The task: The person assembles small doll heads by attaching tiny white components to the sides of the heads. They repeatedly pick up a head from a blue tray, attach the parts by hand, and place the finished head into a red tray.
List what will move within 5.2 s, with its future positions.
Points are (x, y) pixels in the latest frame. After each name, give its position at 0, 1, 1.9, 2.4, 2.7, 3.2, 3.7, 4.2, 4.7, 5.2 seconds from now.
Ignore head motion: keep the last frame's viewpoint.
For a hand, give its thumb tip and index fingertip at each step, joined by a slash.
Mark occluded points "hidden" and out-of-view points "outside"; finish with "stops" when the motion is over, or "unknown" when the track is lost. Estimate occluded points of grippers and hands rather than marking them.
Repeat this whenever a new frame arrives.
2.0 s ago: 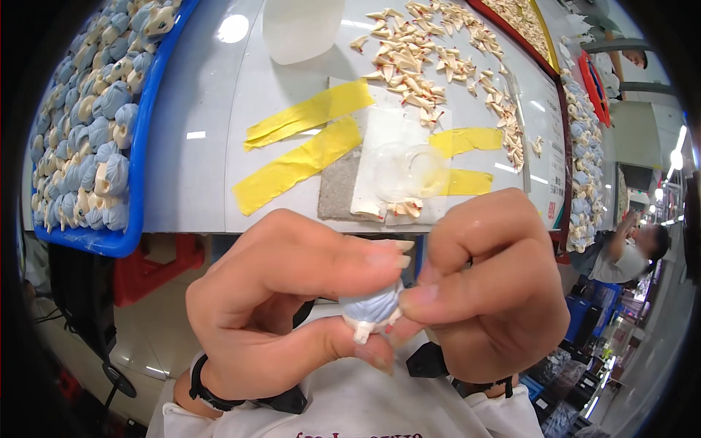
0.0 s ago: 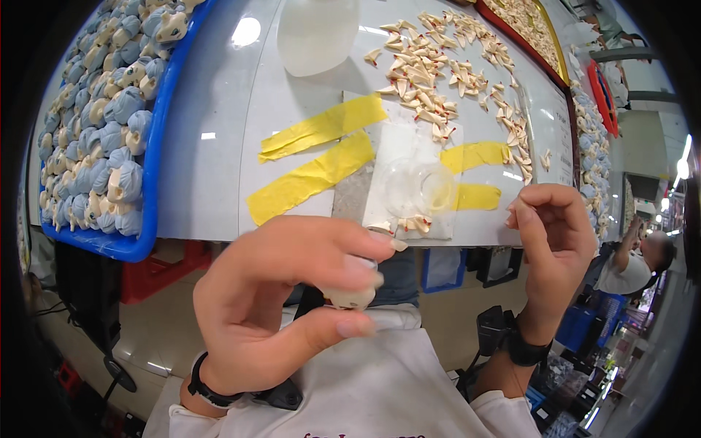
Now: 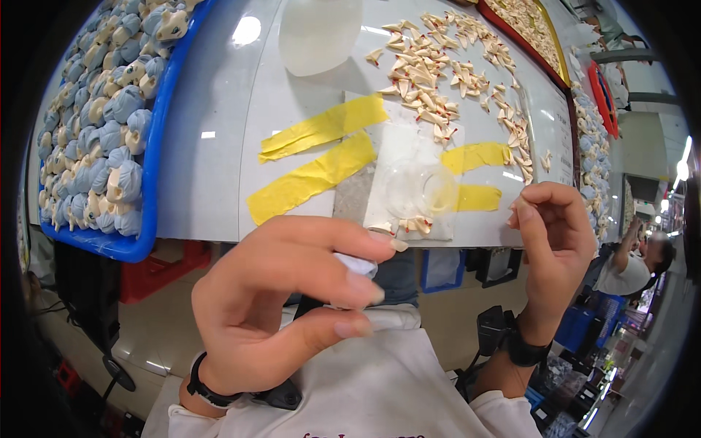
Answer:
blue-haired doll head: (353, 274) (349, 278) (379, 305) (472, 277) hidden hidden hidden hidden hidden hidden
blue-haired doll head: hidden hidden hidden hidden hidden hidden hidden (79, 80) (134, 321) (278, 312)
tiny pointed doll ear: hidden (319, 268) (348, 306) hidden hidden hidden hidden hidden hidden hidden
tiny pointed doll ear: hidden (465, 195) (402, 305) hidden hidden hidden hidden hidden hidden hidden
tiny pointed doll ear: hidden hidden hidden hidden hidden (543, 164) hidden hidden hidden (463, 180)
left hand: (379, 341)/(336, 278) (364, 338)/(336, 249) (406, 370)/(372, 266) (415, 339)/(404, 289) (79, 201)/(53, 154) (77, 140)/(69, 114) unknown
right hand: (525, 210)/(530, 195) (484, 202)/(491, 195) (423, 296)/(437, 303) (475, 304)/(488, 240) (602, 220)/(605, 205) (562, 174)/(563, 163) (571, 180)/(569, 169) (570, 199)/(576, 195) (559, 195)/(569, 189) (490, 187)/(499, 165)

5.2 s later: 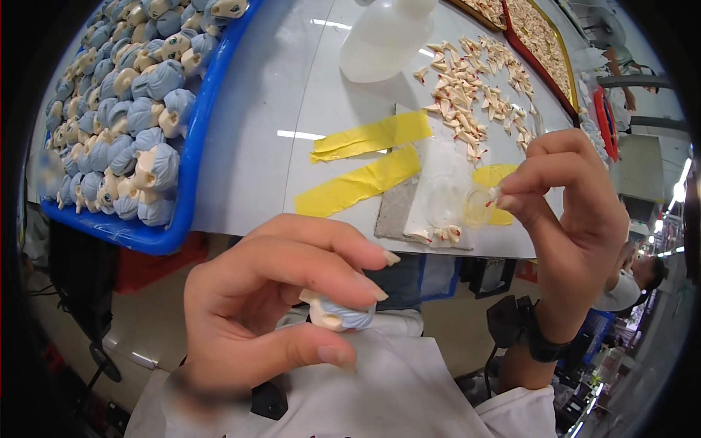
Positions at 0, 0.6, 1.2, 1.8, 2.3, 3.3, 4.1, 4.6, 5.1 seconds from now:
blue-haired doll head: (342, 310) (386, 294) (416, 324) (342, 270) (350, 273) (379, 297) (438, 278) (465, 316) (454, 313)
tiny pointed doll ear: (493, 197) (473, 200) (438, 338) (366, 274) (375, 280) (348, 295) hidden hidden hidden
tiny pointed doll ear: hidden hidden hidden hidden hidden (481, 196) (523, 225) (481, 320) (462, 312)
left hand: (360, 368)/(338, 282) (415, 338)/(392, 244) (427, 377)/(419, 298) (411, 338)/(328, 223) (400, 322)/(336, 229) (415, 346)/(386, 288) (480, 350)/(417, 222) (464, 392)/(461, 273) (457, 373)/(459, 273)
right hand: (514, 205)/(526, 187) (503, 202)/(510, 187) (428, 332)/(474, 322) (544, 185)/(554, 170) (538, 183)/(543, 175) (502, 208)/(514, 200) (516, 247)/(535, 232) (483, 299)/(509, 298) (486, 312)/(498, 304)

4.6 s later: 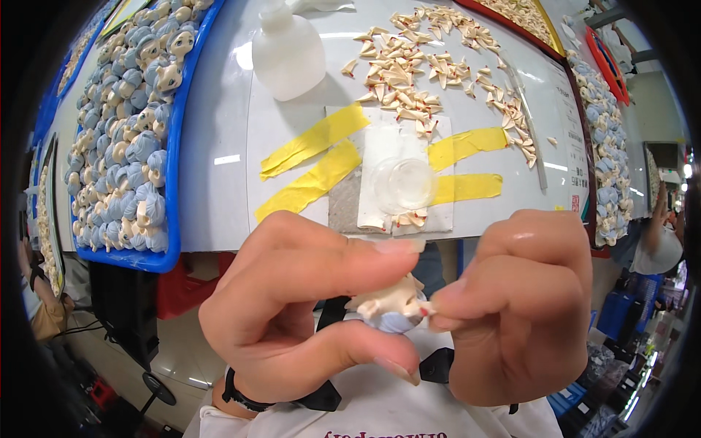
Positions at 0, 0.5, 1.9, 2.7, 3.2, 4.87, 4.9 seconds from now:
blue-haired doll head: (391, 306) (388, 302) (297, 320) (352, 359) (344, 358) (314, 361) (314, 364)
white tissue: (323, 4) (323, 4) (535, 263) (405, 278) (385, 276) (364, 272) (365, 273)
tiny pointed doll ear: hidden hidden (263, 307) (315, 349) (305, 344) (278, 349) (278, 353)
tiny pointed doll ear: (427, 310) (408, 301) (329, 345) (383, 376) (377, 375) (347, 388) (347, 390)
left hand: (407, 390)/(375, 260) (412, 369)/(378, 260) (305, 397)/(307, 264) (361, 422)/(334, 328) (366, 414)/(331, 319) (325, 424)/(295, 313) (326, 429)/(296, 314)
right hand: (435, 286)/(455, 283) (451, 300)/(446, 291) (568, 316)/(633, 245) (430, 406)/(398, 421) (408, 372)/(397, 374) (379, 361)/(388, 361) (383, 363)/(394, 362)

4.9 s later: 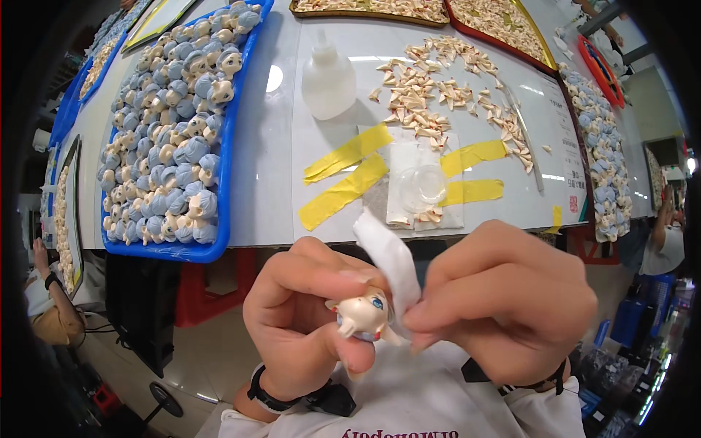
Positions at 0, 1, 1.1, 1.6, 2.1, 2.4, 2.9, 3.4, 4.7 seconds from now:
blue-haired doll head: (363, 313) (329, 293) (332, 294) (325, 287) (315, 291) (303, 284) (358, 300) hidden hidden
white tissue: (392, 263) (509, 33) (448, 6) (391, 70) (404, 84) outside (376, 16) (376, 16) (355, 23)
tiny pointed doll ear: (333, 304) (299, 285) (301, 286) (294, 279) (285, 282) (275, 277) (328, 289) hidden hidden
tiny pointed doll ear: (390, 335) (357, 309) (359, 311) (350, 304) (338, 306) (326, 299) (381, 320) hidden hidden
left hand: (371, 374)/(348, 274) (343, 342)/(327, 250) (349, 338)/(331, 254) (344, 324)/(324, 249) (333, 327)/(313, 252) (324, 321)/(306, 249) (369, 341)/(366, 264) (458, 377)/(454, 266) (120, 265)/(126, 244)
right hand: (414, 325)/(426, 308) (545, 30)/(537, 13) outside (499, 8)/(504, 6) (426, 69)/(415, 57) (420, 8)/outside (520, 235)/(546, 223) (475, 347)/(478, 327) (405, 47)/(380, 40)

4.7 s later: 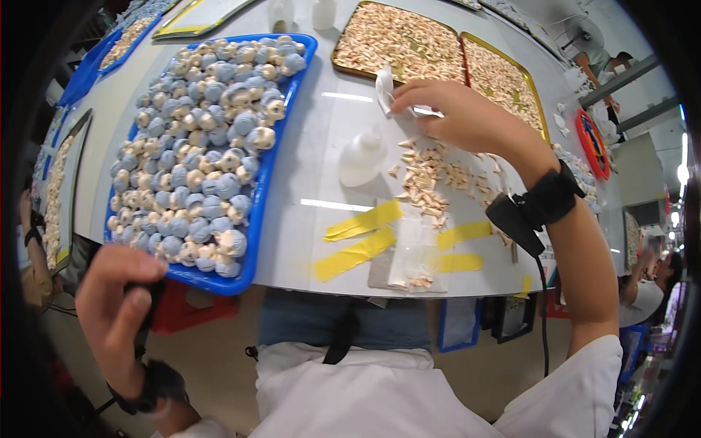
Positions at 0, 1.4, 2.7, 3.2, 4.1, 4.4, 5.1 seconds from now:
blue-haired doll head: hidden (264, 66) (286, 319) (324, 296) (348, 304) (353, 303) (363, 305)
white tissue: (386, 92) (379, 107) stops
left hand: (146, 287)/(149, 265) (278, 84)/(290, 61) (311, 343)/(295, 298) (347, 327)/(315, 264) (362, 341)/(343, 278) (370, 339)/(347, 277) (386, 336)/(354, 277)
right hand: (422, 122)/(402, 110) (470, 136)/(468, 125) (577, 199)/(569, 184) (544, 261)/(545, 256) (540, 264)/(528, 246) (520, 238)/(519, 218) (539, 224)/(538, 218)

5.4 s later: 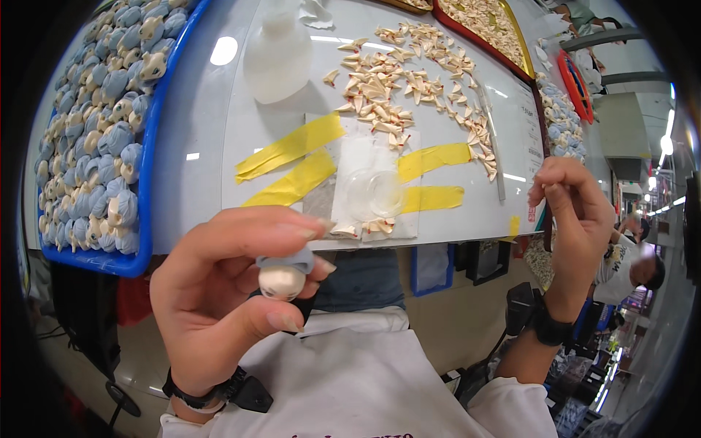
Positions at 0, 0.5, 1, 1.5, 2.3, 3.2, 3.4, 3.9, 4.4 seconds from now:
blue-haired doll head: (283, 274) (294, 293) (286, 275) (298, 294) (339, 337) (265, 277) (264, 281) (308, 302) (332, 306)
tiny pointed doll ear: hidden (448, 176) (386, 188) (376, 237) (353, 338) (288, 284) (287, 290) (327, 314) (344, 321)
left hand: (320, 324)/(280, 220) (308, 337)/(286, 240) (310, 319)/(286, 228) (340, 350)/(299, 247) (341, 337)/(328, 300) (305, 328)/(255, 242) (304, 332)/(253, 246) (325, 333)/(307, 273) (349, 337)/(331, 282)
right hand: (549, 183)/(545, 176) (474, 172)/(472, 161) (428, 178)/(422, 164) (422, 212)/(431, 207) (374, 305)/(371, 329) (456, 77)/(459, 67) (519, 87)/(515, 82) (546, 212)/(550, 211) (564, 251)/(558, 234)

